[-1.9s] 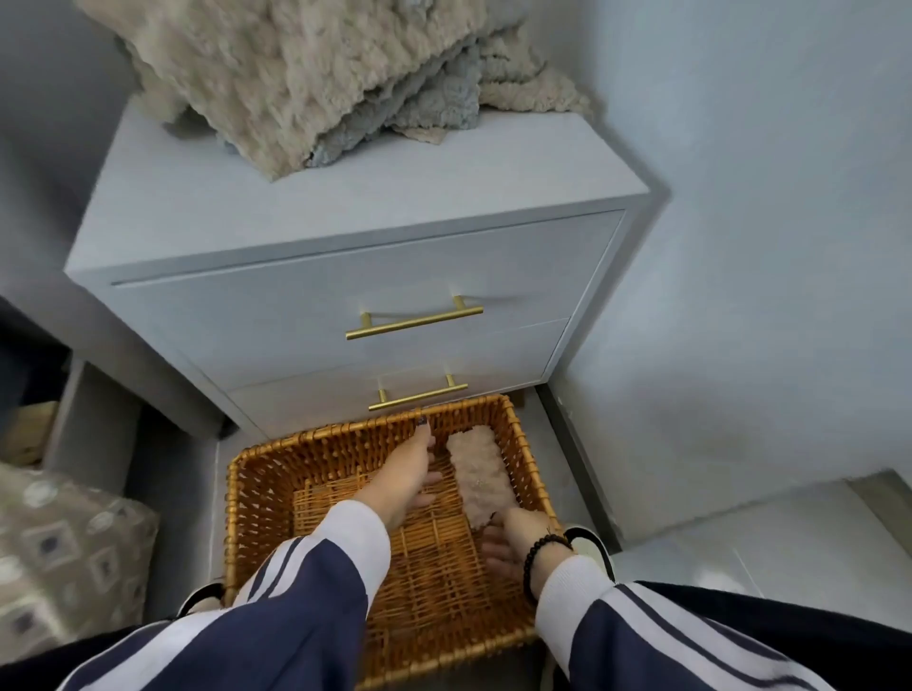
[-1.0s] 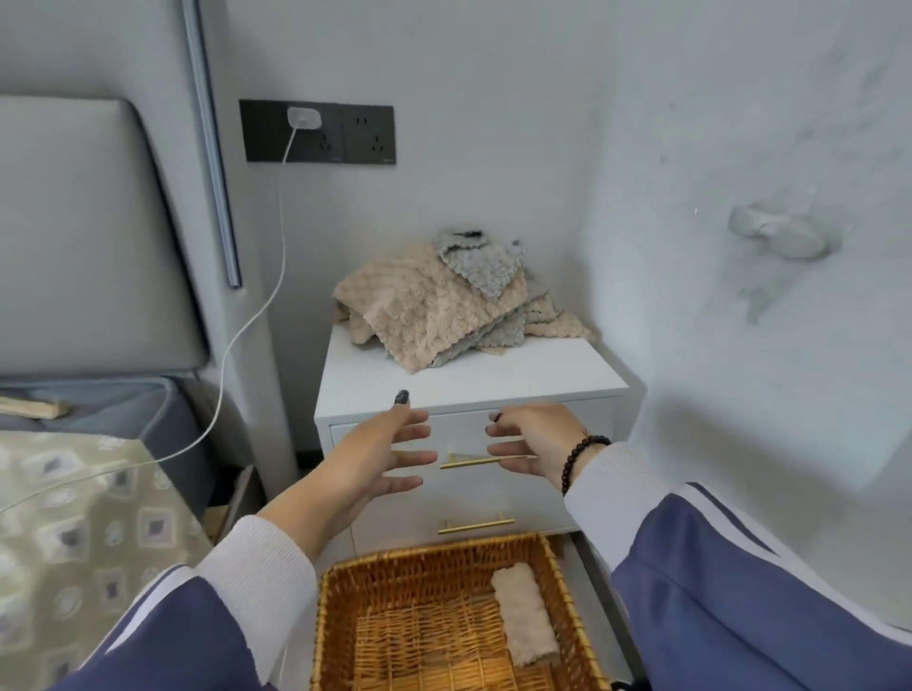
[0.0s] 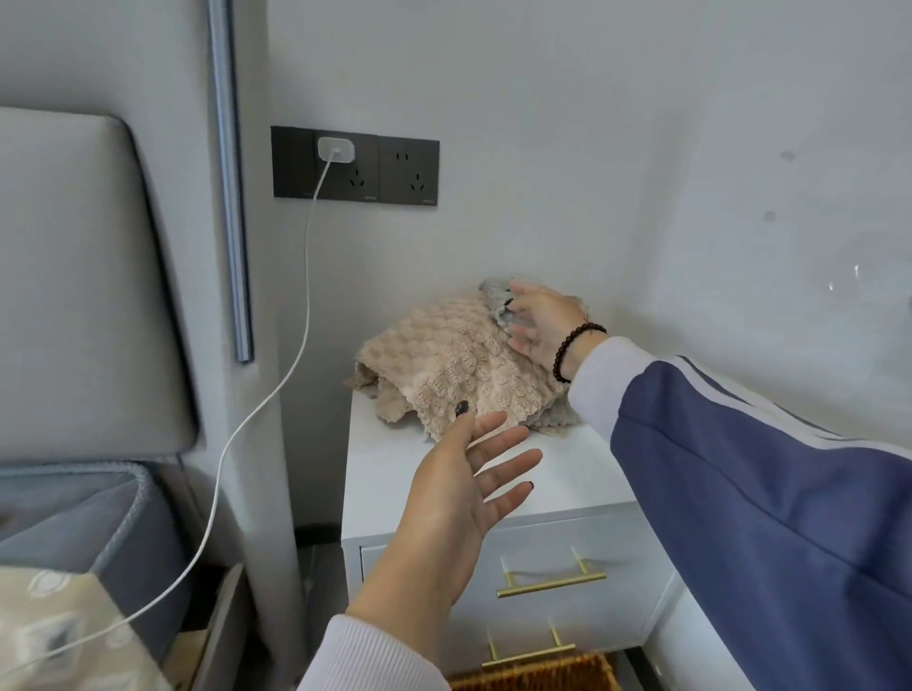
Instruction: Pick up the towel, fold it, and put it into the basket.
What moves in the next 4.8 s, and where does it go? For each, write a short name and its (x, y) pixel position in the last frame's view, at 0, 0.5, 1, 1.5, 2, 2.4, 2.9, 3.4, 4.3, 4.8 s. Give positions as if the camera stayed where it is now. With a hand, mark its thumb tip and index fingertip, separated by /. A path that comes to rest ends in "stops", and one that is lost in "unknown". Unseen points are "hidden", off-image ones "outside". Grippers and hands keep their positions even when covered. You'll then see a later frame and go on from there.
gray textured towel: (499, 301) (508, 290) (529, 301) (535, 306) (547, 255) (510, 466) (543, 580) (514, 690) (490, 527) (485, 506)
left hand: (465, 414)/(506, 419) (486, 425)/(522, 429) (512, 433)/(549, 438) (455, 388)/(491, 392) (490, 398)/(521, 402) (520, 409)/(562, 414) (601, 519)/(642, 542) (596, 676)/(558, 503) (428, 517)/(439, 537) (398, 457)/(422, 457)
right hand: (507, 309)/(501, 287) (509, 309)/(523, 279) (506, 346)/(507, 301) (553, 310)/(543, 319) (593, 229)/(590, 232) (625, 534)/(583, 518) (611, 548)/(618, 509) (604, 600)/(567, 589) (650, 503)/(614, 482) (615, 448)/(615, 415)

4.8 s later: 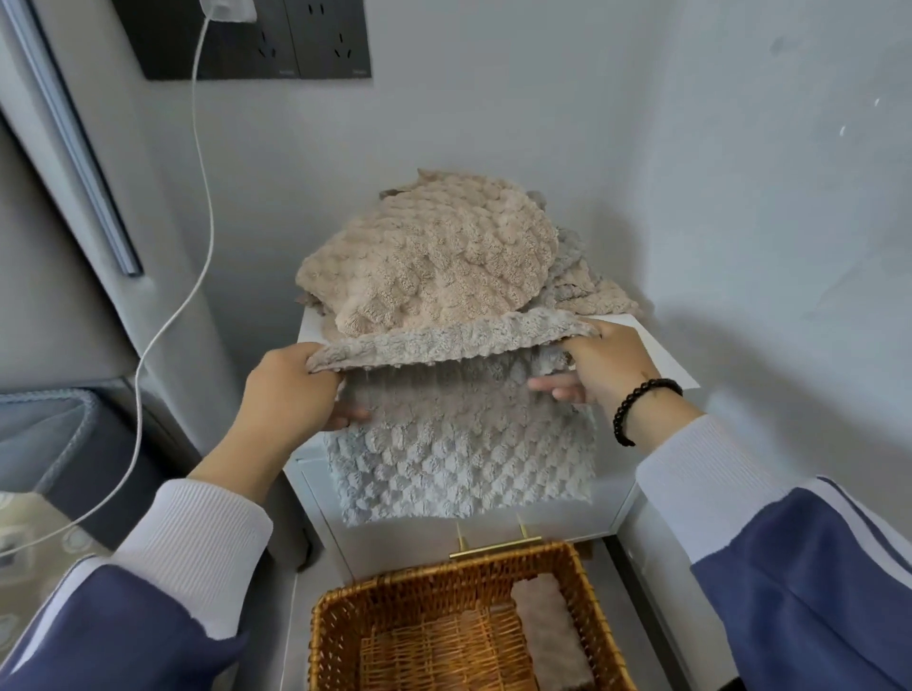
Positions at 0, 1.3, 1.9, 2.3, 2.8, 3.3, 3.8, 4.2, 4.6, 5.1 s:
gray textured towel: (459, 416) (453, 405) (454, 413) (451, 404) (443, 391) (441, 396) (447, 407) (443, 378) (451, 436) (497, 524)
left hand: (323, 369)/(351, 369) (344, 389)/(349, 362) (339, 377)/(335, 376) (359, 397)/(368, 360) (346, 382)/(341, 325) (351, 407)/(315, 341) (373, 428)/(335, 419) (350, 369)/(356, 366) (332, 410)/(346, 407) (319, 530)/(371, 483)
right hand: (564, 350)/(572, 315) (598, 359)/(584, 343) (574, 361)/(575, 356) (573, 351)/(567, 346) (558, 346)/(558, 337) (546, 354)/(557, 323) (530, 383)/(544, 367) (548, 370)/(553, 346) (584, 424)/(568, 399) (651, 429)/(648, 426)

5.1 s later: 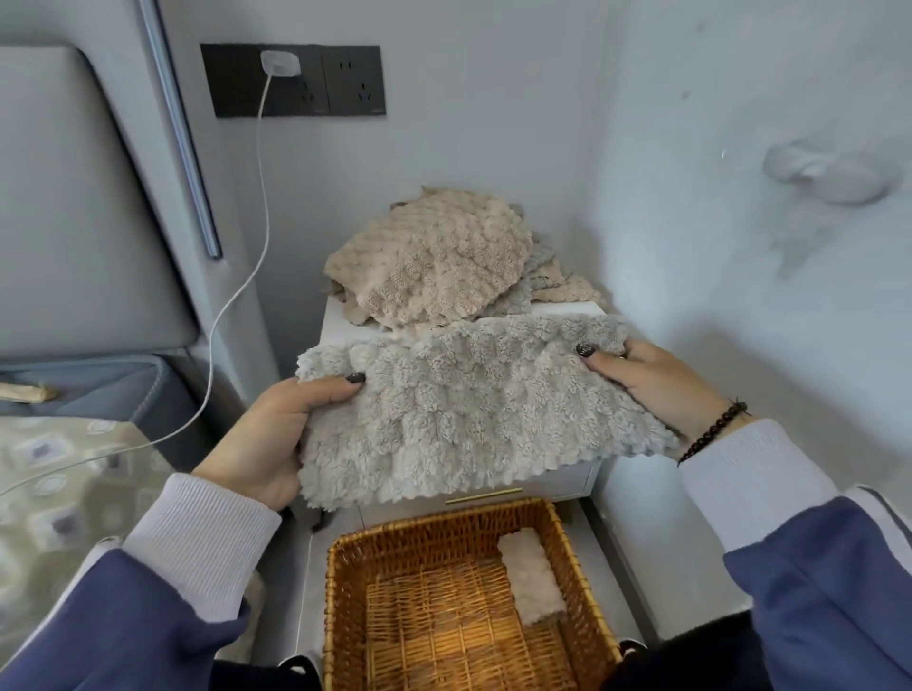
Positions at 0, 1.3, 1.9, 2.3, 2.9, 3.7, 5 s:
gray textured towel: (473, 407) (454, 420) (476, 430) (489, 485) (506, 415) (511, 429) (531, 593)
left hand: (363, 392)/(392, 381) (427, 379)/(443, 377) (431, 370)/(429, 363) (472, 434)/(474, 430) (472, 391)/(465, 387) (444, 392)/(464, 404) (512, 601)/(513, 559)
right hand: (578, 353)/(576, 351) (483, 392)/(469, 354) (482, 388)/(488, 378) (501, 481)/(495, 438) (537, 425)/(523, 406) (573, 389)/(561, 406) (537, 618)/(532, 573)

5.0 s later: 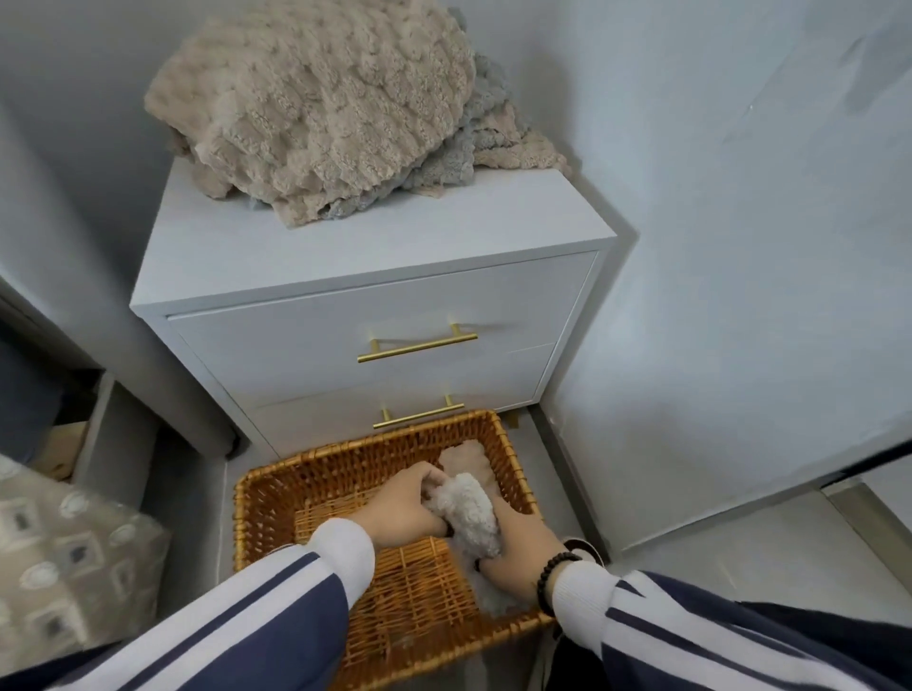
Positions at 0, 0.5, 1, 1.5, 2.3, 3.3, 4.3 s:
gray textured towel: (472, 524) (461, 544) (462, 541) (470, 537) (492, 514) (502, 515) (483, 536)
left hand: (450, 536)/(452, 488) (444, 527)/(446, 506) (481, 476)/(464, 472) (471, 467)/(457, 467) (502, 498)/(455, 456) (509, 486)/(492, 470) (462, 464)/(443, 460)
right hand: (477, 553)/(473, 501) (471, 578)/(475, 558) (467, 578)/(472, 554) (476, 573)/(483, 550) (479, 601)/(482, 575) (495, 599)/(479, 578) (496, 499)/(481, 503)

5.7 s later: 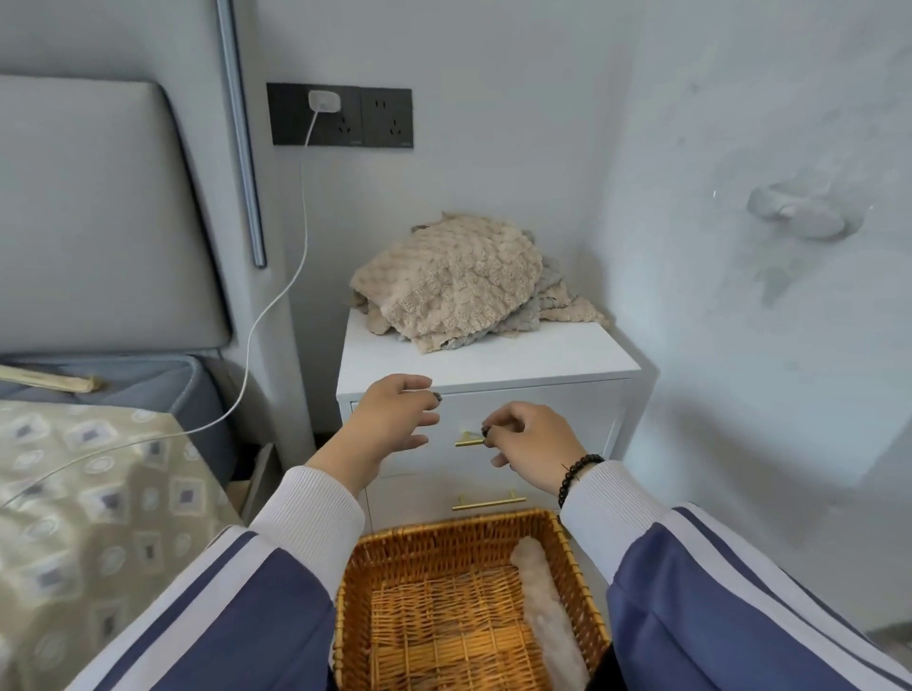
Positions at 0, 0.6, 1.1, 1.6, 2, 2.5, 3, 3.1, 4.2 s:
beige textured towel: (453, 279) (453, 279) (453, 279) (438, 284) (455, 329) (453, 383) (428, 400) (440, 401) (486, 416)
left hand: (429, 396)/(432, 383) (387, 340)/(391, 329) (407, 331)/(410, 322) (416, 348)/(417, 359) (423, 328)/(442, 341) (461, 344)/(464, 333) (419, 304)/(443, 314) (421, 304)/(440, 317) (409, 361)/(411, 360)
right hand: (490, 427)/(482, 429) (490, 331)/(494, 323) (479, 308)/(478, 304) (494, 307)/(484, 289) (494, 386)/(479, 379) (523, 358)/(523, 375) (469, 347)/(443, 372) (463, 366)/(438, 378) (541, 381)/(559, 368)

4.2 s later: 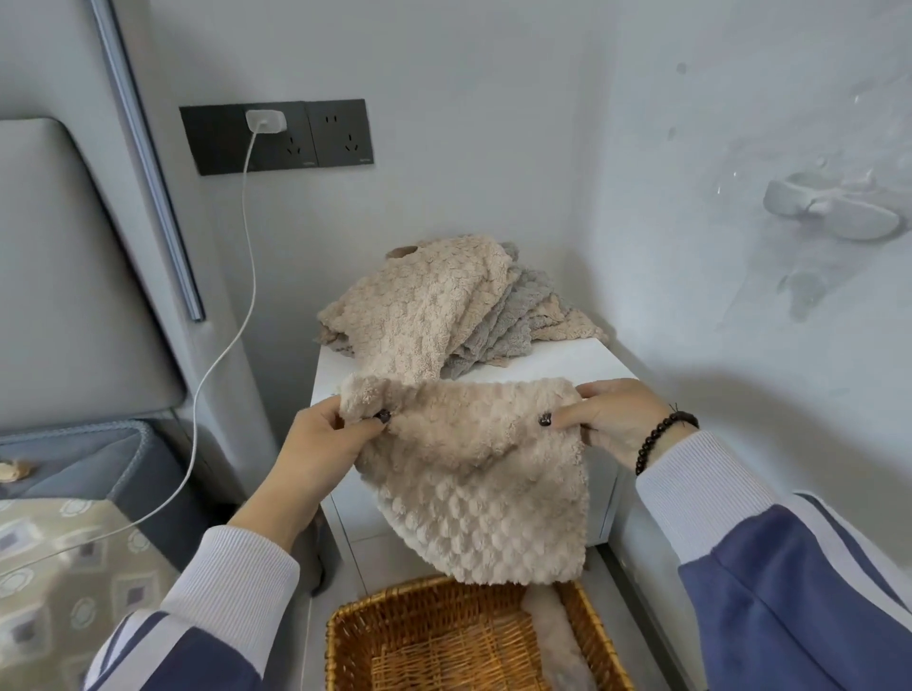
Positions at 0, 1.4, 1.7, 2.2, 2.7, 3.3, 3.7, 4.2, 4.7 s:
beige textured towel: (477, 470) (423, 390) (427, 393) (426, 411) (430, 421) (427, 420) (429, 398) (432, 404) (432, 417)
left hand: (378, 422)/(381, 421) (309, 332)/(340, 336) (328, 374)/(334, 360) (337, 429)/(352, 398) (344, 459)/(337, 379) (344, 426)/(326, 434) (347, 397)/(333, 397) (339, 418)/(334, 407) (344, 434)/(320, 436)
right hand: (536, 433)/(557, 408) (523, 302)/(510, 310) (509, 354)/(502, 340) (516, 407)/(505, 388) (527, 424)/(515, 381) (511, 404)/(520, 394) (511, 371)/(516, 363) (512, 380)/(518, 373) (524, 381)/(522, 373)

